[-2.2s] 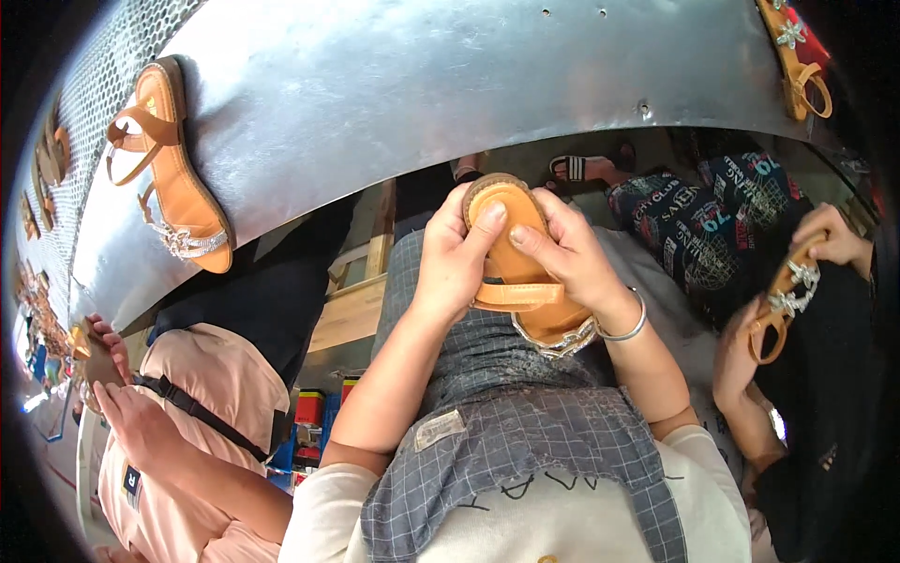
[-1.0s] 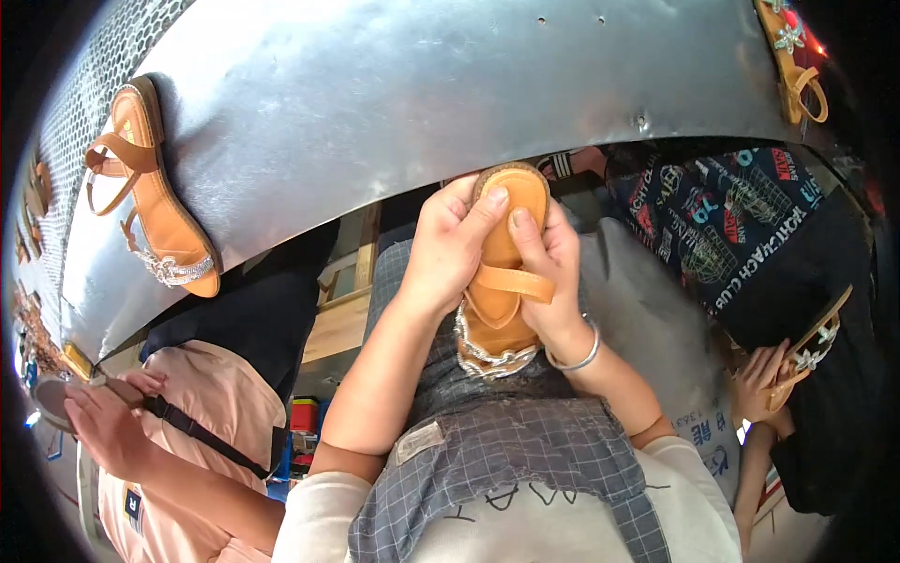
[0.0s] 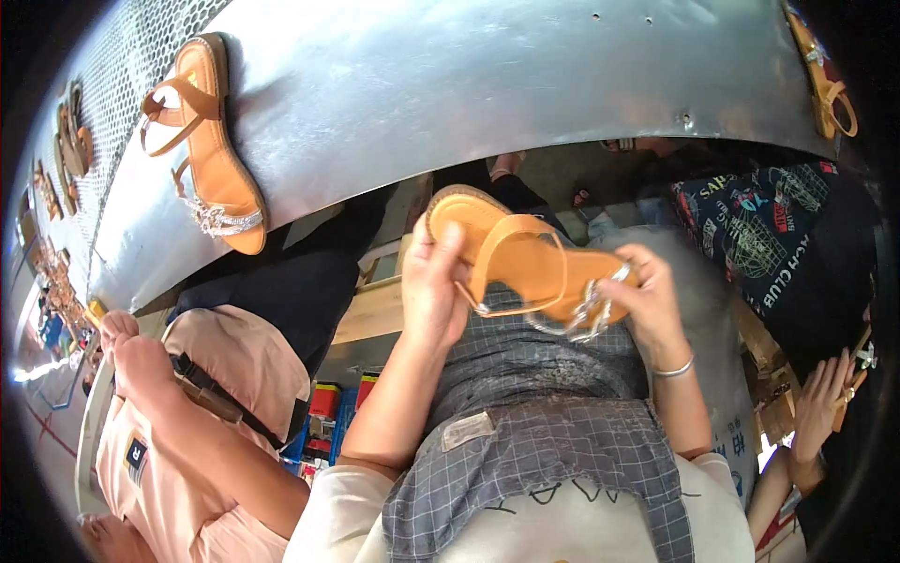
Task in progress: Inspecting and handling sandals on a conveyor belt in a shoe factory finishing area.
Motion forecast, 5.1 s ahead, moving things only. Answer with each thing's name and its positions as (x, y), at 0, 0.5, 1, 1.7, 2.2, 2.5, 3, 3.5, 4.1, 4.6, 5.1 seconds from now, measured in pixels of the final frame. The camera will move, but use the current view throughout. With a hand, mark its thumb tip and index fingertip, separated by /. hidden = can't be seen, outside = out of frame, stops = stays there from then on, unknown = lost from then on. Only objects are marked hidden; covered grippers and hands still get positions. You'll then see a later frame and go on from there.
tan sandal with silver butterfly straps: (532, 265) (479, 165) (498, 196) (677, 474) (706, 508) (707, 324) (674, 293) (625, 238) (655, 300) (623, 258) (595, 547)
left hand: (450, 225)/(459, 204) (475, 201)/(473, 195) (471, 205)/(476, 202) (697, 540)/(701, 445) unknown
right hand: (595, 288)/(603, 264) (640, 206)/(646, 190) (654, 188)/(664, 169) (718, 431)/(725, 416) (717, 490)/(714, 461) outside/(757, 547) unknown

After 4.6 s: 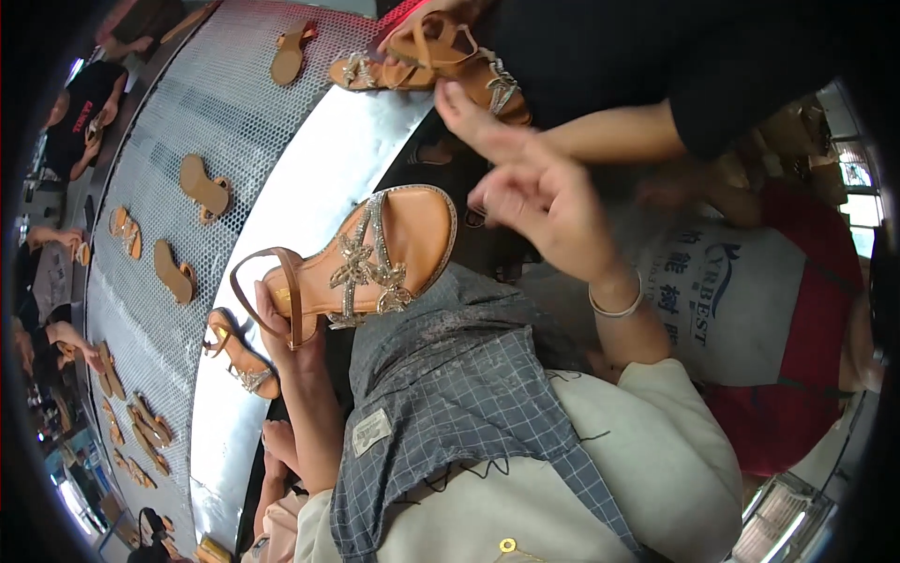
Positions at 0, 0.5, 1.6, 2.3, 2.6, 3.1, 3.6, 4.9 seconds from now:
tan sandal with silver butterfly straps: (352, 267) (308, 322) (115, 369) (115, 369) (115, 369) (115, 369) (115, 369) hidden
tan sandal with silver butterfly straps: (240, 355) (240, 355) (240, 355) (285, 355) (295, 346) (359, 281) (424, 274) (456, 283)
left hand: (259, 285)/(286, 266) (245, 346)/(262, 329) (157, 388)/(166, 383) (268, 288)/(245, 294) (276, 304)/(250, 313) (300, 273)/(301, 275) (368, 257)/(374, 254) (390, 246)/(397, 244)
right hand: (488, 196)/(482, 143) (377, 304)/(362, 233) (319, 226)/(320, 219) (370, 248)/(366, 245) (404, 264)/(398, 260) (414, 287)/(399, 272) (463, 293)/(445, 275) (474, 294)/(473, 286)

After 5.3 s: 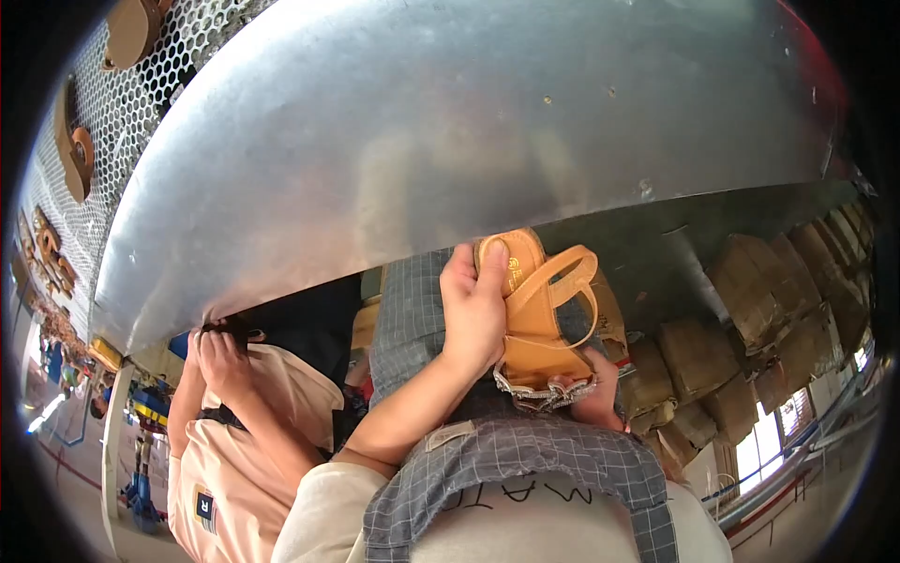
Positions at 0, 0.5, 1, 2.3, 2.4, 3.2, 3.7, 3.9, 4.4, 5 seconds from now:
tan sandal with silver butterfly straps: (534, 321) (568, 309) (585, 302) (650, 324) (656, 328) (691, 341) (709, 389) (714, 416) (688, 413) (580, 33)
left hand: (497, 246)/(506, 239) (566, 255)/(564, 231) (599, 233)/(599, 226) (636, 278)/(627, 247) (634, 283)/(624, 250) (587, 317)/(576, 284) (600, 368)/(592, 341) (607, 401)/(602, 366) (592, 421)/(590, 386) (460, 188)/(461, 129)
right hand: (549, 377)/(560, 364) (567, 365)/(570, 337) (561, 365)/(577, 329) (655, 352)/(660, 334) (671, 347)/(674, 328) (718, 363)/(720, 317) (737, 386)/(740, 333) (742, 398)/(750, 344) (745, 411)/(758, 374) (776, 362)/(775, 342)

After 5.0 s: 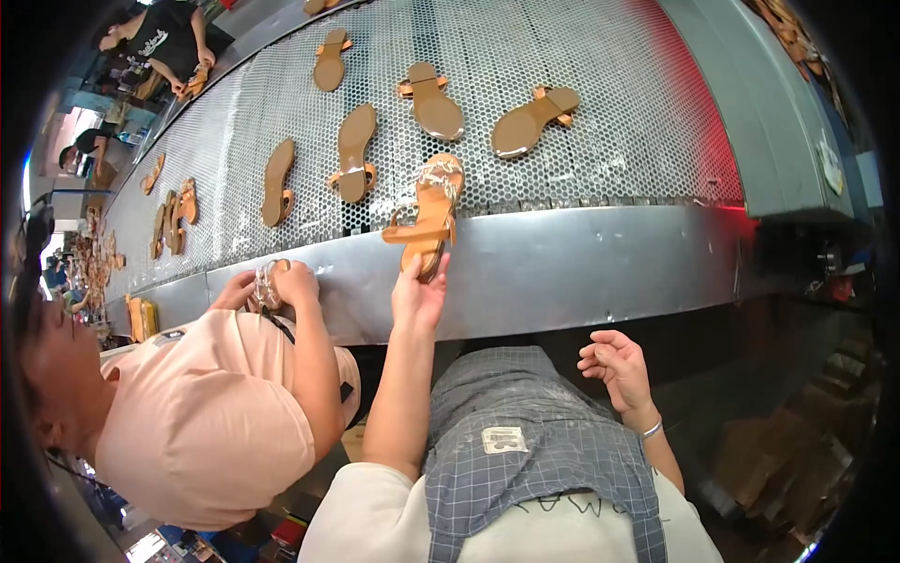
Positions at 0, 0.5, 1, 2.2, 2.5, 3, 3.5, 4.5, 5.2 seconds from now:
tan sandal with silver butterfly straps: (433, 215) (435, 127) (432, 121) (336, 139) (295, 157) (304, 150) stops
left hand: (417, 256)/(423, 248) (419, 185)/(410, 164) (410, 165)/(406, 159) (319, 188)/(326, 184) (292, 190)/(300, 196) (504, 276)/(495, 251) unknown
right hand: (601, 348)/(595, 337) (635, 264)/(654, 252) (642, 264)/(660, 250) (651, 271)/(670, 258) (647, 267)/(665, 255) unknown

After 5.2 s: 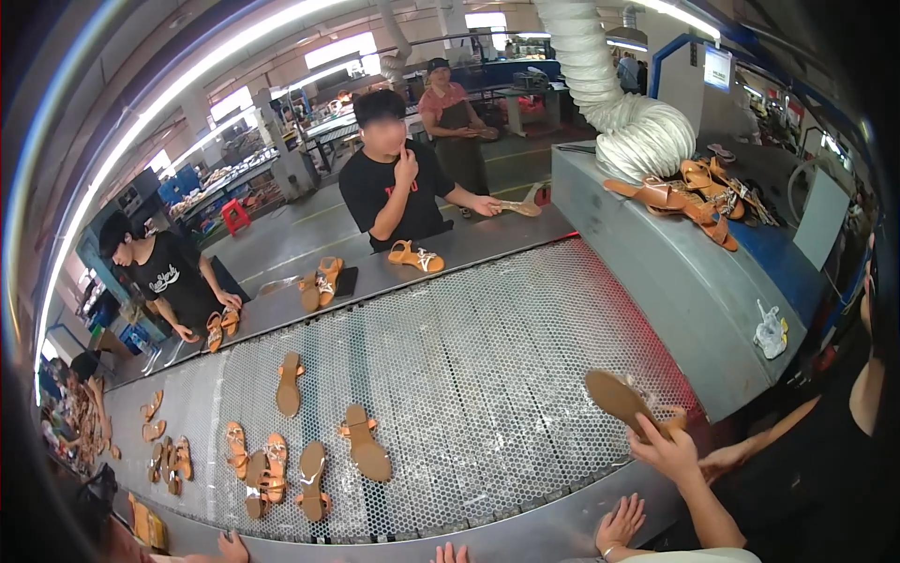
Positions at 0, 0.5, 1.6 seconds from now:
left hand: outside/(450, 555) (480, 559)/(472, 546) outside
right hand: (612, 518)/(627, 502) (615, 510)/(629, 494) outside

